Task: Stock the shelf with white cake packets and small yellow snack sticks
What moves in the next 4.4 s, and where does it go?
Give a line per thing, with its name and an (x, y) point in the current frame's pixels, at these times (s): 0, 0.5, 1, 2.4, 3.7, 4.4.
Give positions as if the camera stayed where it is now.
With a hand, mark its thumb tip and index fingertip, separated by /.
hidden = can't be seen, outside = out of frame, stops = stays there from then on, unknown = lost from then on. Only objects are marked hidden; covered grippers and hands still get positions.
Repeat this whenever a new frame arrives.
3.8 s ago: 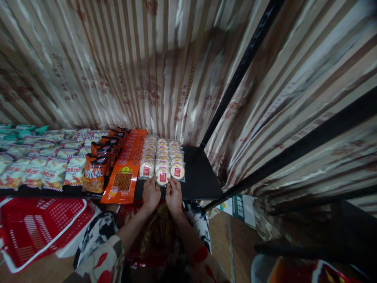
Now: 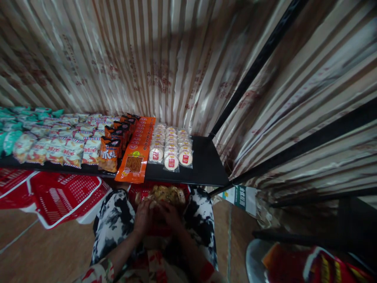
white round cake packet: (156, 203) (159, 203) (157, 197) (155, 172) (155, 161) (155, 160)
left hand: (150, 208)/(152, 201) (151, 204)/(152, 203) (152, 199)/(150, 196) (148, 178)/(148, 170) (153, 171)/(154, 164) (152, 172)/(153, 165)
right hand: (159, 206)/(157, 203) (164, 200)/(163, 197) (164, 197)/(165, 195) (164, 177)/(162, 168) (159, 170)/(158, 160) (159, 171)/(155, 162)

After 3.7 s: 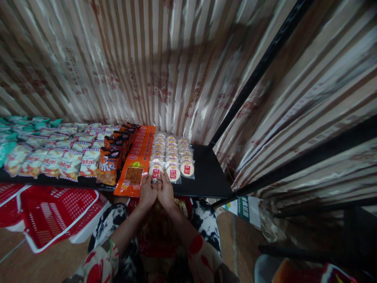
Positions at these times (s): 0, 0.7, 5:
left hand: (154, 184)/(155, 176) (152, 185)/(153, 176) (153, 240)/(155, 223)
right hand: (160, 183)/(159, 171) (160, 183)/(156, 174) (160, 217)/(158, 215)

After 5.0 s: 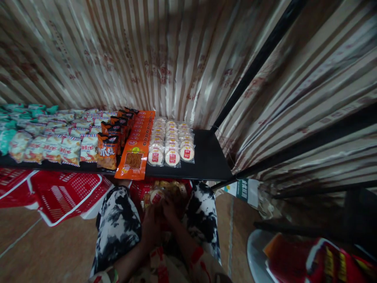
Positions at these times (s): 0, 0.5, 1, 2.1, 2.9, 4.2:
white round cake packet: (157, 198) (155, 202) (162, 197) (178, 184) (188, 167) (189, 160)
left hand: (155, 217)/(157, 203) (153, 206)/(149, 201) (155, 204)/(156, 196) (168, 193)/(171, 184) (180, 175)/(181, 165) (186, 170)/(183, 159)
right hand: (161, 198)/(159, 196) (162, 202)/(161, 198) (170, 198)/(168, 195) (188, 187)/(186, 182) (197, 171)/(196, 165) (196, 164)/(196, 158)

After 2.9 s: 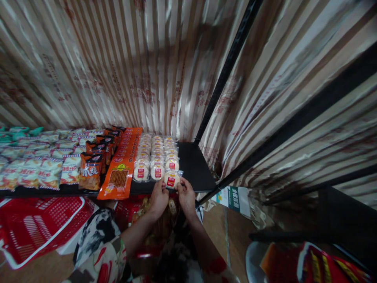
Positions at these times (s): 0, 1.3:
white round cake packet: (171, 180) (173, 172)
left hand: (164, 189)/(165, 178) (170, 183)/(168, 172)

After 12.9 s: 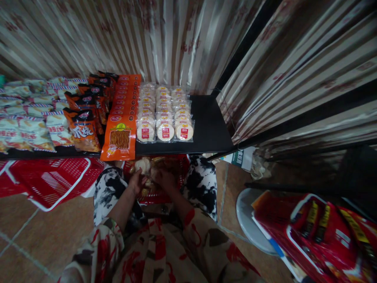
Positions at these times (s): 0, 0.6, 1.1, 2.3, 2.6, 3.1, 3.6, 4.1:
white round cake packet: (143, 166) (142, 169) (149, 175) (149, 173) (153, 180) (158, 181) (161, 181) (165, 171)
left hand: (142, 171)/(142, 172) (142, 173)/(140, 173) (150, 180)/(147, 183) (153, 179)/(150, 175) (151, 183)/(150, 171) (151, 182)/(151, 175) (157, 183)/(154, 175) (159, 174)/(154, 170)
right hand: (159, 174)/(159, 173) (161, 177)/(165, 168) (163, 170)/(158, 175) (160, 183)/(155, 177) (165, 184)/(159, 180) (170, 182)/(163, 180) (175, 182)/(166, 181) (174, 174)/(168, 171)

